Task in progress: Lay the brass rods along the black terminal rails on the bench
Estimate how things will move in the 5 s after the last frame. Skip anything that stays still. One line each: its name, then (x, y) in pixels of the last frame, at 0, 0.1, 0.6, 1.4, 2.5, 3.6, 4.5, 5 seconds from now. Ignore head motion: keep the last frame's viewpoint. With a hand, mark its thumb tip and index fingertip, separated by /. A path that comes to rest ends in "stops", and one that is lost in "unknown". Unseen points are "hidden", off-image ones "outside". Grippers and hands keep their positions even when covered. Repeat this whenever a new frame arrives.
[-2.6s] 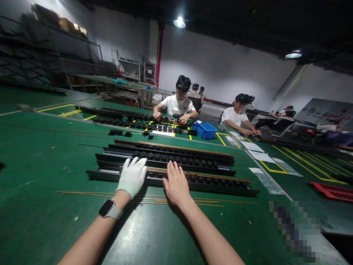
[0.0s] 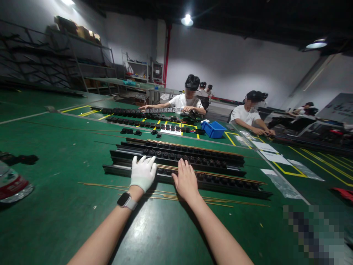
left hand: (156, 164)/(157, 157) (155, 164)/(156, 157) (149, 162)/(149, 153) (152, 163)/(151, 155) stops
right hand: (173, 174)/(178, 160) (169, 173)/(175, 160) (161, 176)/(165, 161) (161, 174)/(164, 160) (165, 177)/(165, 164) (176, 177)/(175, 165) (175, 180)/(176, 166) (179, 179)/(179, 166)

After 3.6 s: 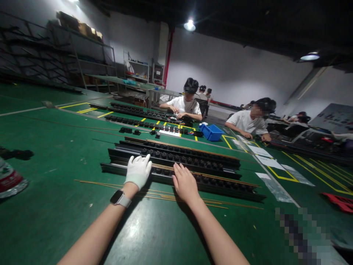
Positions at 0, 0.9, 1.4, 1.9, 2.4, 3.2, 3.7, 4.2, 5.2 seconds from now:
thin brass rod: (186, 202) (186, 202) (186, 202) (186, 202) (183, 202) (182, 206) (176, 213) (203, 213) (204, 175)
left hand: (151, 162)/(151, 156) (151, 162)/(151, 156) (151, 162)/(151, 156) (151, 162)/(151, 157) (152, 160)/(152, 152) (157, 161)/(161, 155) (162, 183)/(166, 179) (184, 208)/(178, 211) (188, 173)/(196, 166)
right hand: (174, 177)/(173, 165) (173, 180)/(174, 167) (177, 179)/(177, 166) (179, 179)/(179, 167) (178, 197)/(175, 195) (181, 206)/(183, 207) (211, 221)/(207, 222) (255, 235)/(248, 233) (240, 185)/(233, 181)

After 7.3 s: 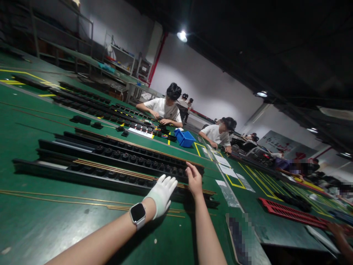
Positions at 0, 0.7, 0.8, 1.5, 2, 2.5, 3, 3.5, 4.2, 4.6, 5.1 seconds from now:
right hand: (188, 170)/(187, 164) (200, 169)/(198, 169) (200, 171)/(199, 171) (211, 177)/(211, 178) (214, 203)/(217, 193) (210, 199)/(212, 189) (207, 198)/(209, 188) (203, 196)/(204, 186) (199, 196)/(200, 185) (193, 195)/(194, 184) (185, 194)/(187, 183)

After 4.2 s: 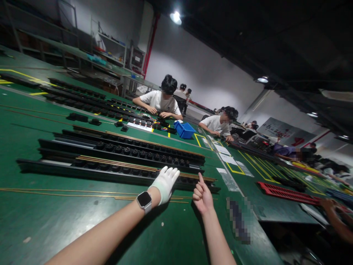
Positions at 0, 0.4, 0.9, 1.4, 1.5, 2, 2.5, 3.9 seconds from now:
left hand: (173, 192)/(180, 173) (173, 192)/(180, 173) (173, 192)/(180, 173) (173, 192)/(180, 173) (173, 192)/(180, 172) (173, 190)/(178, 174) (172, 188)/(173, 171) (166, 187)/(172, 171)
right hand: (200, 182)/(201, 173) (195, 182)/(195, 172) (187, 182)/(189, 171) (179, 185)/(182, 171) (178, 187)/(181, 171) (180, 187)/(181, 171) (183, 187)/(184, 172) (191, 188)/(190, 173)

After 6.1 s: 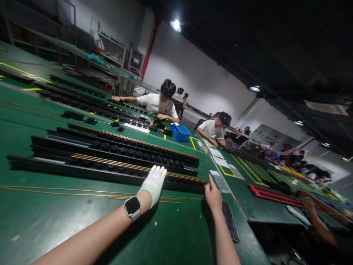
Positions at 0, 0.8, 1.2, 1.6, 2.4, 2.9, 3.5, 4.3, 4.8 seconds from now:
black terminal rail: (132, 177) (132, 177) (140, 178) (140, 181) (139, 182) (142, 168) (137, 177) stops
black terminal rail: (133, 153) (133, 153) (133, 153) (133, 153) (133, 153) (133, 153) (133, 153) (133, 153) (140, 157)
bunch of brass rods: (142, 168) (142, 168) (151, 170) (152, 173) (150, 175) (154, 161) (147, 170) stops
left hand: (159, 186)/(166, 171) (113, 180)/(125, 157) (106, 183)/(124, 160) (107, 182)/(124, 159) (103, 186)/(122, 162) (109, 166)/(125, 146) (99, 179)/(118, 157) (115, 165)/(121, 149) (102, 153)/(112, 142)

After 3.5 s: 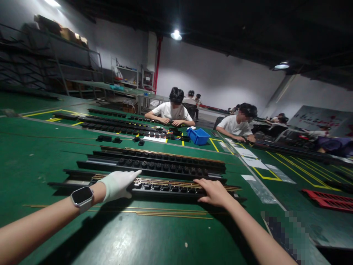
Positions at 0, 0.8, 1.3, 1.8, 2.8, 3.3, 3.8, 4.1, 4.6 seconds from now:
black terminal rail: (161, 166) (161, 166) (161, 168) (159, 168) (160, 161) (143, 231) (142, 243) stops
left hand: (127, 195)/(141, 171) (138, 180)/(142, 164) (127, 169)/(135, 157) (122, 172)/(133, 159) (116, 163)/(122, 153) (65, 250)/(89, 219) (68, 253)/(88, 218) (117, 197)/(131, 167) (124, 193)/(143, 173)
right hand: (201, 201)/(194, 181) (197, 203)/(193, 172) (200, 177)/(196, 164) (200, 182)/(194, 168) (211, 175)/(205, 160) (222, 250)/(208, 219) (217, 248)/(206, 217) (203, 203)/(197, 174) (197, 197)/(190, 177)

